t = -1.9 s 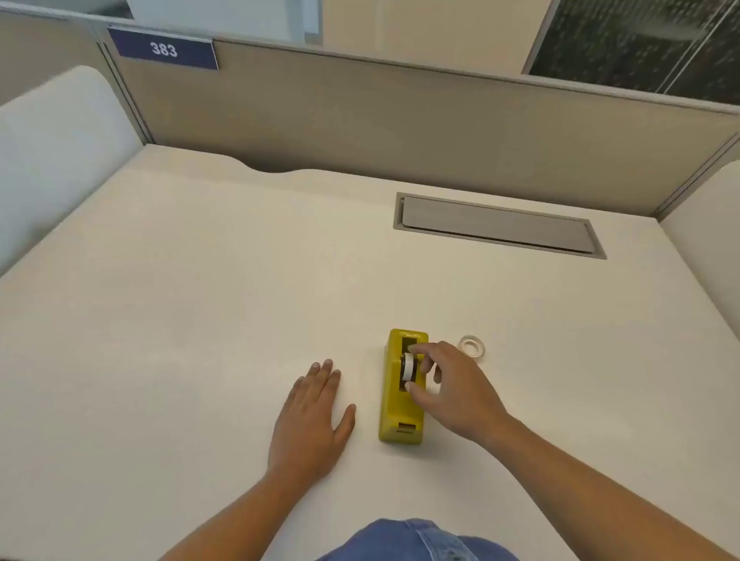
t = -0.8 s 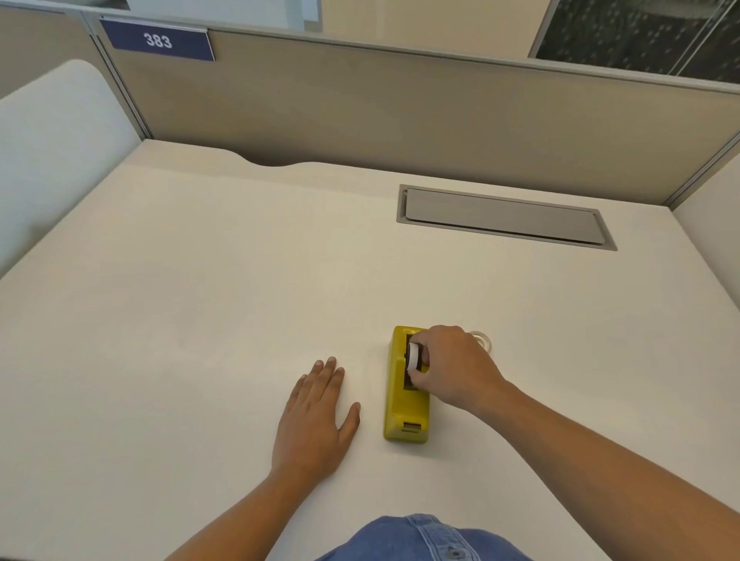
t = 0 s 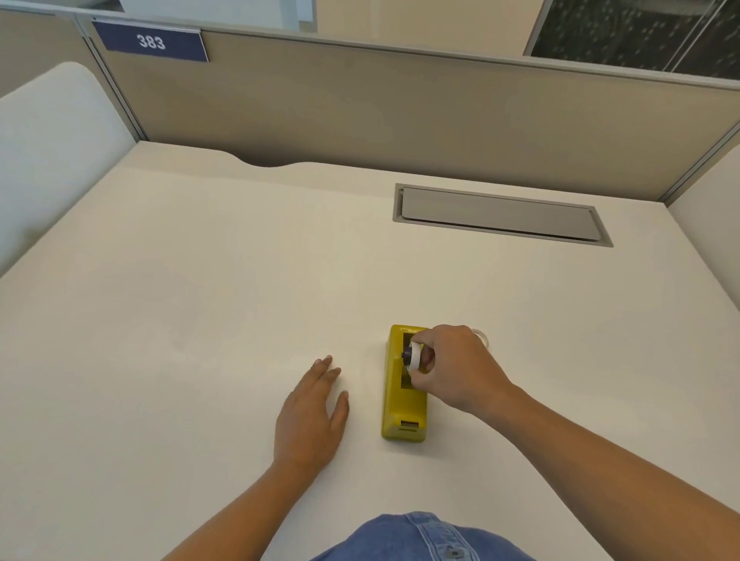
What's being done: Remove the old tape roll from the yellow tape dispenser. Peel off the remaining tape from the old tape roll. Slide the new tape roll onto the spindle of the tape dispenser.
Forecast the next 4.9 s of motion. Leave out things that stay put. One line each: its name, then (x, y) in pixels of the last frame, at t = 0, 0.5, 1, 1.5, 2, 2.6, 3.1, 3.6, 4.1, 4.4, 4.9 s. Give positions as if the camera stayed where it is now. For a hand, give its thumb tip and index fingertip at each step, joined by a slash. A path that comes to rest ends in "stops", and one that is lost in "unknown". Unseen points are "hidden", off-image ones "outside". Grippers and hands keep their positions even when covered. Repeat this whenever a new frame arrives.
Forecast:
white tape roll: (415, 356) (424, 371) (431, 397) (441, 400) (455, 405) (456, 395) (458, 394) (473, 374) (471, 381) stops
black tape spindle: (408, 356) (416, 370) (425, 395) (447, 402) (448, 402) (445, 388) (439, 390) (423, 370) (422, 367) (422, 364) (412, 364)
left hand: (346, 389)/(339, 363) (404, 361)/(406, 349) (417, 402)/(419, 389) (428, 395)/(435, 375) (438, 398)/(445, 381) (447, 392)/(448, 376) (433, 394)/(436, 376) (421, 380)/(418, 359) (421, 378)/(416, 357) (423, 372)/(416, 354) (405, 369)/(407, 355)
right hand: (416, 374)/(427, 372) (418, 388)/(427, 384) (423, 419)/(416, 375) (430, 425)/(434, 365) (438, 430)/(465, 387) (438, 417)/(446, 370) (449, 420)/(456, 372) (464, 390)/(473, 358) (464, 395)/(473, 366) (464, 378)/(480, 353) (467, 360)/(471, 325)

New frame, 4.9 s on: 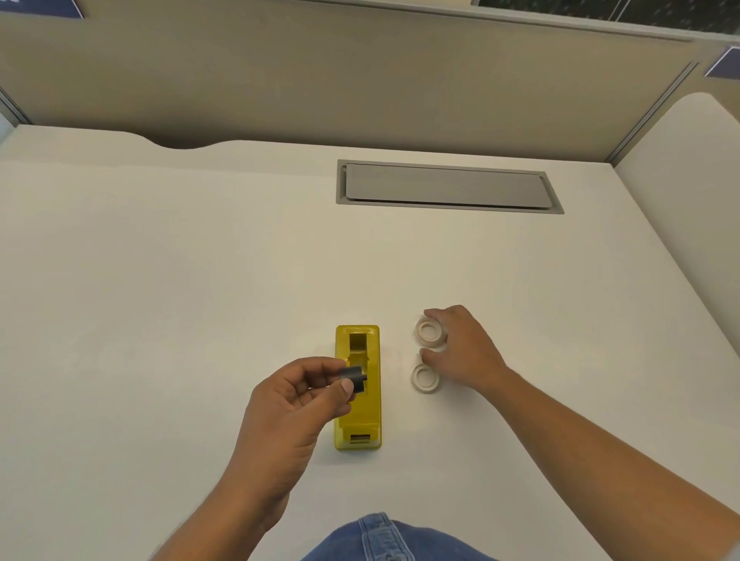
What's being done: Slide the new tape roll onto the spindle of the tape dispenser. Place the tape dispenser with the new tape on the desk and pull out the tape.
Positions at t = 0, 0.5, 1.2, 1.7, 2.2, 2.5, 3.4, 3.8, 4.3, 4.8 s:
clear glossy tape roll: (430, 332) (425, 330) (377, 426) (369, 441) (370, 437) (366, 442) (361, 382) (360, 363) stops
black tape spindle: (353, 378) (347, 375) (360, 417) (358, 421) (363, 420) (362, 424) (360, 376) (360, 360) stops
left hand: (345, 386)/(347, 369) (341, 387)/(341, 366) (359, 430)/(354, 398) (357, 434)/(353, 408) (346, 418)/(355, 406) (349, 419)/(359, 404) (290, 408)/(297, 386) (297, 408)/(299, 384) stops
right hand: (422, 351)/(425, 312) (419, 343)/(425, 313) (376, 443)/(375, 385) (371, 455)/(369, 388) (373, 454)/(369, 387) (368, 461)/(365, 391) (362, 398)/(359, 357) (361, 378)/(361, 344) (357, 375)/(356, 342) (358, 378)/(355, 342)

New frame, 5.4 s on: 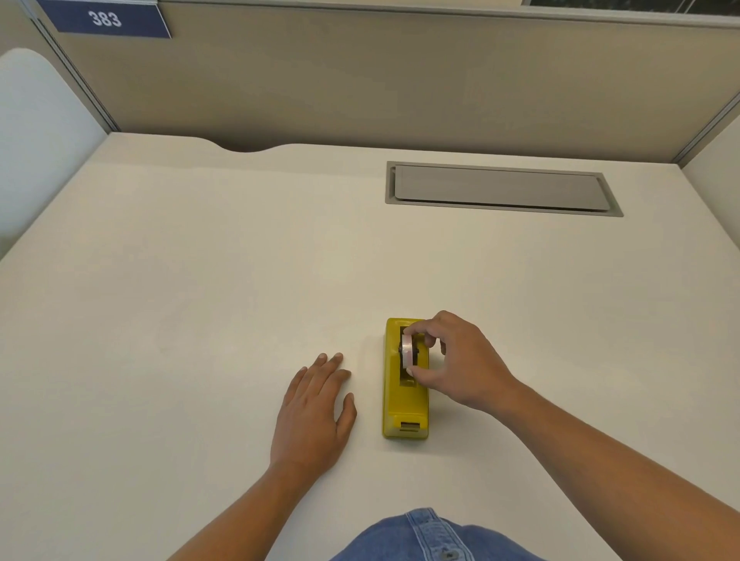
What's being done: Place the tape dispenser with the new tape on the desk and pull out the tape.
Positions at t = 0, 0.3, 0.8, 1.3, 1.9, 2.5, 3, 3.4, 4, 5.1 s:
left hand: (348, 396)/(347, 375) (348, 396)/(348, 374) (348, 396)/(347, 373) (348, 397)/(348, 374) (349, 395)/(349, 374) (402, 376)/(392, 333) (410, 365)/(414, 336) (413, 366)/(412, 334) (414, 366)/(411, 332) (414, 437)/(399, 329)
right hand: (407, 369)/(404, 334) (406, 369)/(404, 335) (408, 373)/(403, 341) (411, 376)/(405, 341) (407, 364)/(406, 344) (408, 356)/(405, 343) (403, 354)/(402, 348) (401, 349)/(400, 352) (405, 348)/(406, 358) (406, 373)/(405, 377)

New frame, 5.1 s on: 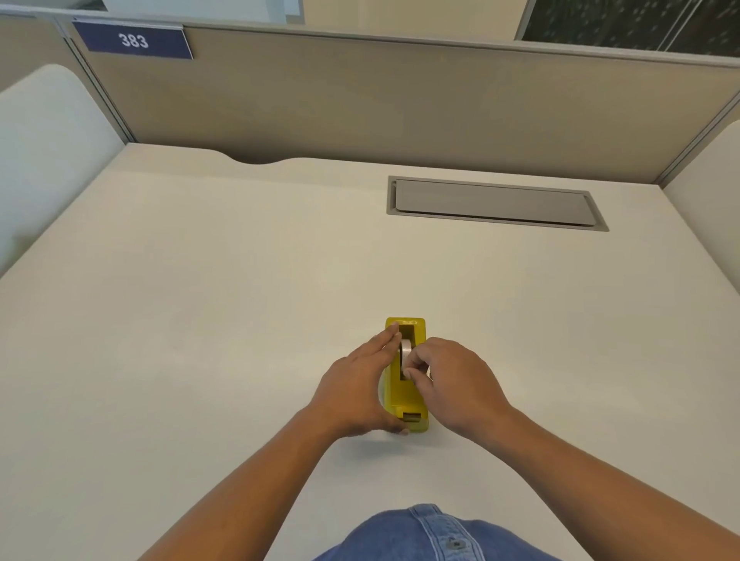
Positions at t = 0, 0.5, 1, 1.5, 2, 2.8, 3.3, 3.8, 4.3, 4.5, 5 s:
right hand: (406, 365)/(405, 370) (400, 385)/(406, 391) (400, 404)/(401, 404) (407, 419)/(406, 420) (404, 434)/(406, 426) (403, 442)/(404, 430) (419, 411)/(414, 403) (405, 416)/(403, 397) (406, 430)/(411, 399) (406, 432)/(410, 401) (422, 400)/(425, 391)

